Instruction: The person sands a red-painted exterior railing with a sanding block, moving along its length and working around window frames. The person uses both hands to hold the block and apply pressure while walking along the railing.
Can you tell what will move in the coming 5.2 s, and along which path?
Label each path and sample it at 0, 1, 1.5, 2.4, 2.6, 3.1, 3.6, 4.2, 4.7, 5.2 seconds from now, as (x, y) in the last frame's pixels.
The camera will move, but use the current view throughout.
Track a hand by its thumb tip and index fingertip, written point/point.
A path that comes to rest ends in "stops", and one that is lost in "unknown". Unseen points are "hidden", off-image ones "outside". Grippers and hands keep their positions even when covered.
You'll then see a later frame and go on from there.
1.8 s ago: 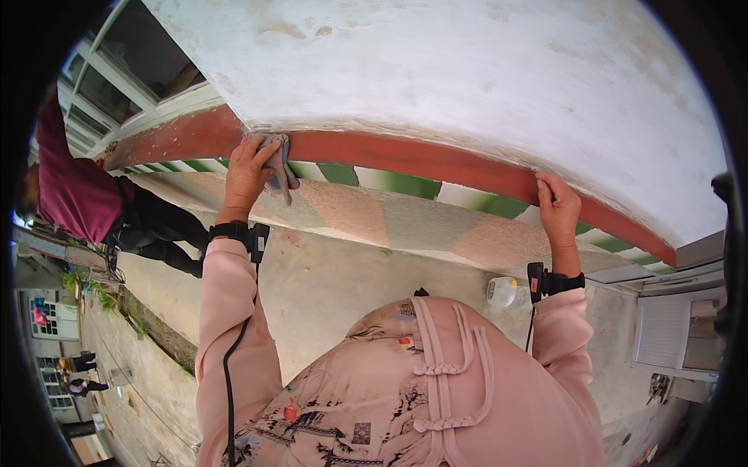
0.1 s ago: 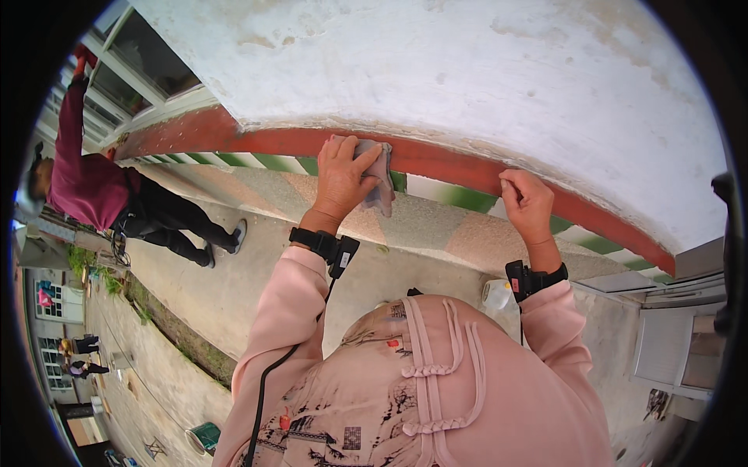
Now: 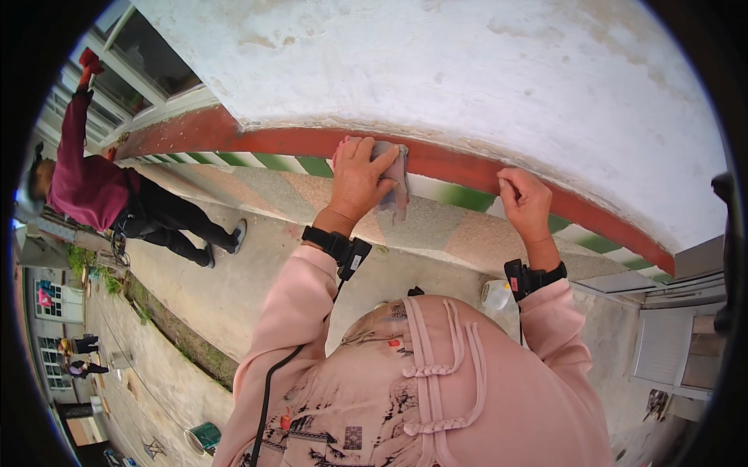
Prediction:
grey checked cloth with pink trim: (390, 175) (402, 181) (343, 163) (327, 162) (364, 169) (472, 198) (507, 219) (626, 257) (556, 213) (551, 217)
left hand: (387, 182)/(395, 148) (288, 168)/(287, 148) (279, 167)/(282, 146) (271, 170)/(278, 146) (272, 172)/(278, 149) (269, 168)/(272, 148) (368, 159)/(379, 152) (375, 146)/(385, 140) stops
right hand: (504, 179)/(503, 175) (413, 184)/(396, 162) (349, 165)/(337, 148) (332, 163)/(321, 148) (374, 173)/(357, 154) (482, 204)/(474, 178) (529, 216)/(535, 198) (633, 264)/(649, 251) (539, 233)/(545, 211) (553, 229)/(559, 224)

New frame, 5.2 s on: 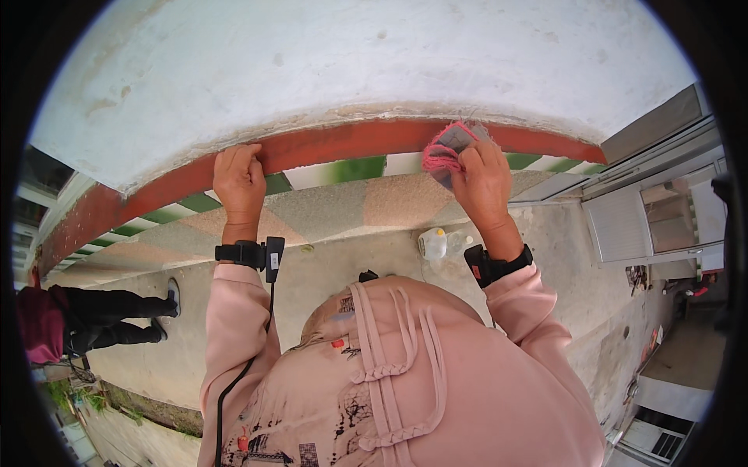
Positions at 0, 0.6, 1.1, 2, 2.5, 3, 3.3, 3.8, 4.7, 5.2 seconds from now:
grey checked cloth with pink trim: (455, 153) (529, 198) (478, 142) (470, 149) (367, 150) (381, 147) (471, 145) (537, 151) (540, 151) (581, 157)
left hand: (251, 157)/(257, 147) (249, 158)/(258, 147) (249, 159)/(257, 149) (250, 161)/(257, 150) (254, 161)/(261, 148) (249, 164)/(258, 154) (229, 169)/(238, 158) (234, 203)/(226, 181) (314, 275)/(316, 277) (359, 265)/(359, 270)
right hand: (461, 164)/(465, 157) (565, 172)/(562, 167) (494, 139)/(499, 129) (472, 164)/(476, 130) (362, 179)/(352, 137) (372, 176)/(357, 142) (459, 164)/(458, 138) (524, 167)/(531, 146) (530, 167)/(534, 147) (573, 171)/(581, 153)

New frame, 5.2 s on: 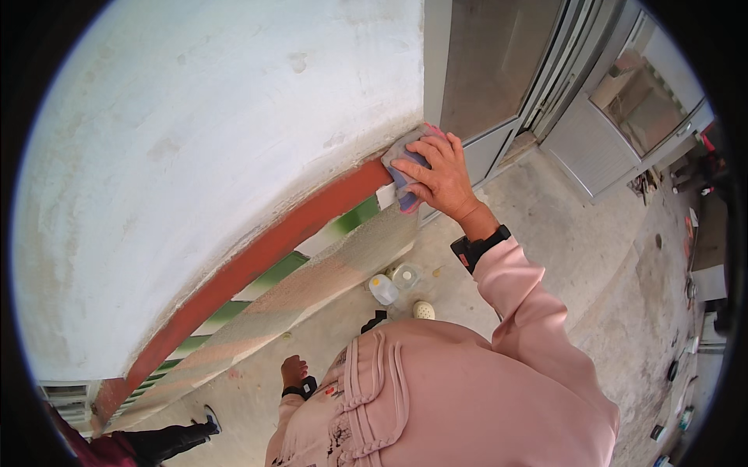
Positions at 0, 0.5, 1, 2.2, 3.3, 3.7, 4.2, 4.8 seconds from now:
grey checked cloth with pink trim: (408, 163) (420, 159) (451, 165) (423, 82) (426, 126) (431, 44) (431, 135) (422, 110)
left hand: (298, 356)/(299, 360) (304, 353)/(305, 358) (302, 330)/(302, 335) (319, 328)/(313, 332) (329, 340)/(328, 345) (330, 346)/(331, 353) (321, 337)/(321, 344) (323, 352)/(322, 359)
right hand: (411, 188)/(396, 165) (424, 176)/(414, 157) (450, 148)/(447, 132) (424, 110)/(417, 84) (439, 145)/(421, 119) (438, 52)/(427, 30) (438, 146)/(427, 128) (429, 125)/(417, 110)

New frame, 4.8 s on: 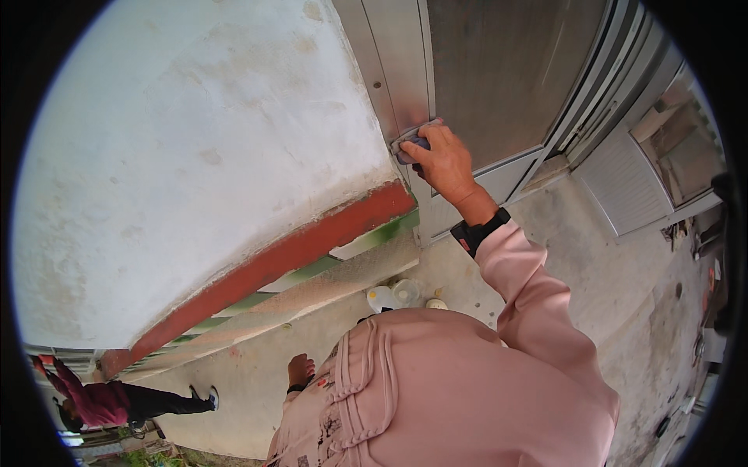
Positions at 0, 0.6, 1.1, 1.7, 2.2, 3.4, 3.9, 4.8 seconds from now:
grey checked cloth with pink trim: (413, 146) (400, 145) (408, 186) (406, 166) (418, 149) (258, 310) (256, 285) (204, 311)
left hand: (307, 356)/(303, 362) (303, 357)/(297, 362) (298, 356)/(296, 362) (299, 356)/(300, 361) (307, 352)/(309, 357) (328, 386)/(326, 384) (316, 399)/(317, 397) (276, 398)/(276, 393)
right hand: (421, 162)/(405, 147) (404, 159)/(395, 141) (413, 188)/(403, 174) (413, 176)/(402, 163) (424, 160)/(414, 148) (271, 312)/(245, 309) (262, 279)/(233, 276) (198, 302)/(178, 298)

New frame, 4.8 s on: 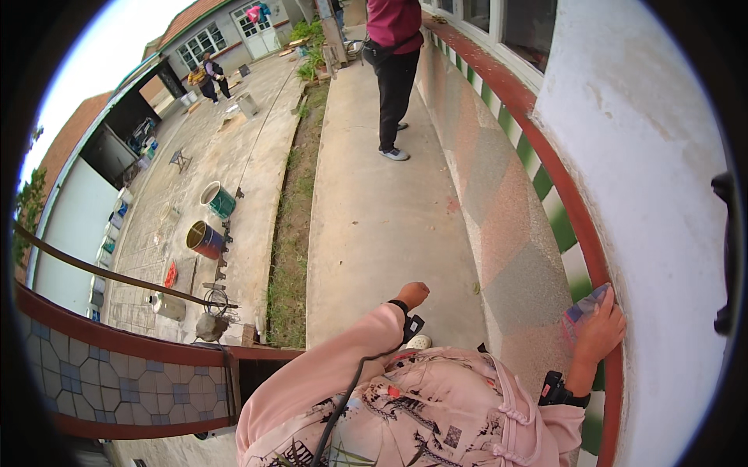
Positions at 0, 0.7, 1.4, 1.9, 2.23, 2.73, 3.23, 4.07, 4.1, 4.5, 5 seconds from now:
grey checked cloth with pink trim: (587, 315) (584, 278) (577, 270) (563, 217) (555, 198) (574, 256) (583, 302) (562, 225) (562, 224) (574, 231) (565, 216)
left hand: (423, 293)/(427, 292) (391, 288)/(393, 288) (409, 286)/(411, 286) (395, 254)/(398, 254) (387, 260)/(389, 260) (409, 269)/(414, 267) (438, 260)/(440, 262) (527, 200)/(536, 189) (535, 201)/(545, 188) (558, 258)/(588, 239) (550, 225)/(576, 217)
right hand: (596, 308)/(613, 290) (589, 286)/(603, 264) (586, 271)/(593, 254) (571, 217)/(575, 199) (564, 198)/(565, 180) (581, 267)/(587, 242) (588, 315)/(600, 289) (563, 233)/(573, 209) (563, 232)/(573, 209) (600, 267)/(607, 250) (606, 289)/(610, 279)

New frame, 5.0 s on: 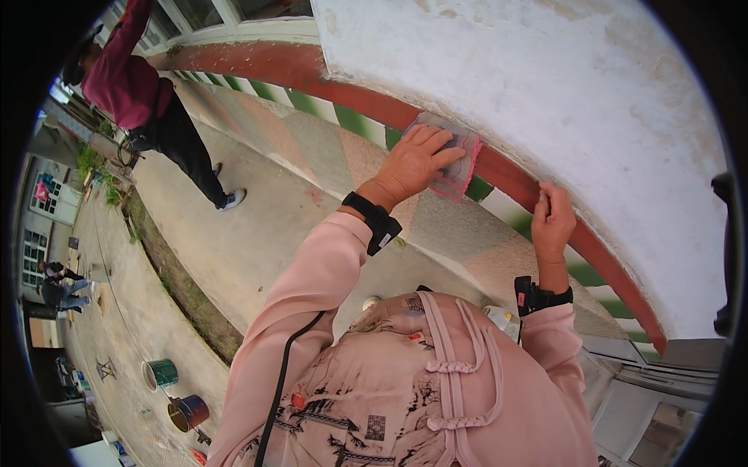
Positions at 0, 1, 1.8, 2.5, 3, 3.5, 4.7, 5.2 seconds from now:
grey checked cloth with pink trim: (448, 154) (366, 119) (442, 158) (520, 213) (597, 287) (570, 252) (608, 298) (594, 281)
left hand: (437, 173)/(462, 149) (360, 131)/(374, 109) (419, 151)/(431, 134) (421, 141)/(431, 136) (431, 131)/(439, 127) (433, 137)/(436, 131) (420, 130)/(426, 126) (434, 132)/(440, 128)
right hand: (544, 195)/(543, 185) (539, 194)/(539, 186) (443, 168)/(441, 145) (517, 224)/(525, 201) (601, 297)/(612, 280) (563, 257)/(574, 243) (608, 306)/(620, 291) (593, 284)/(609, 270)

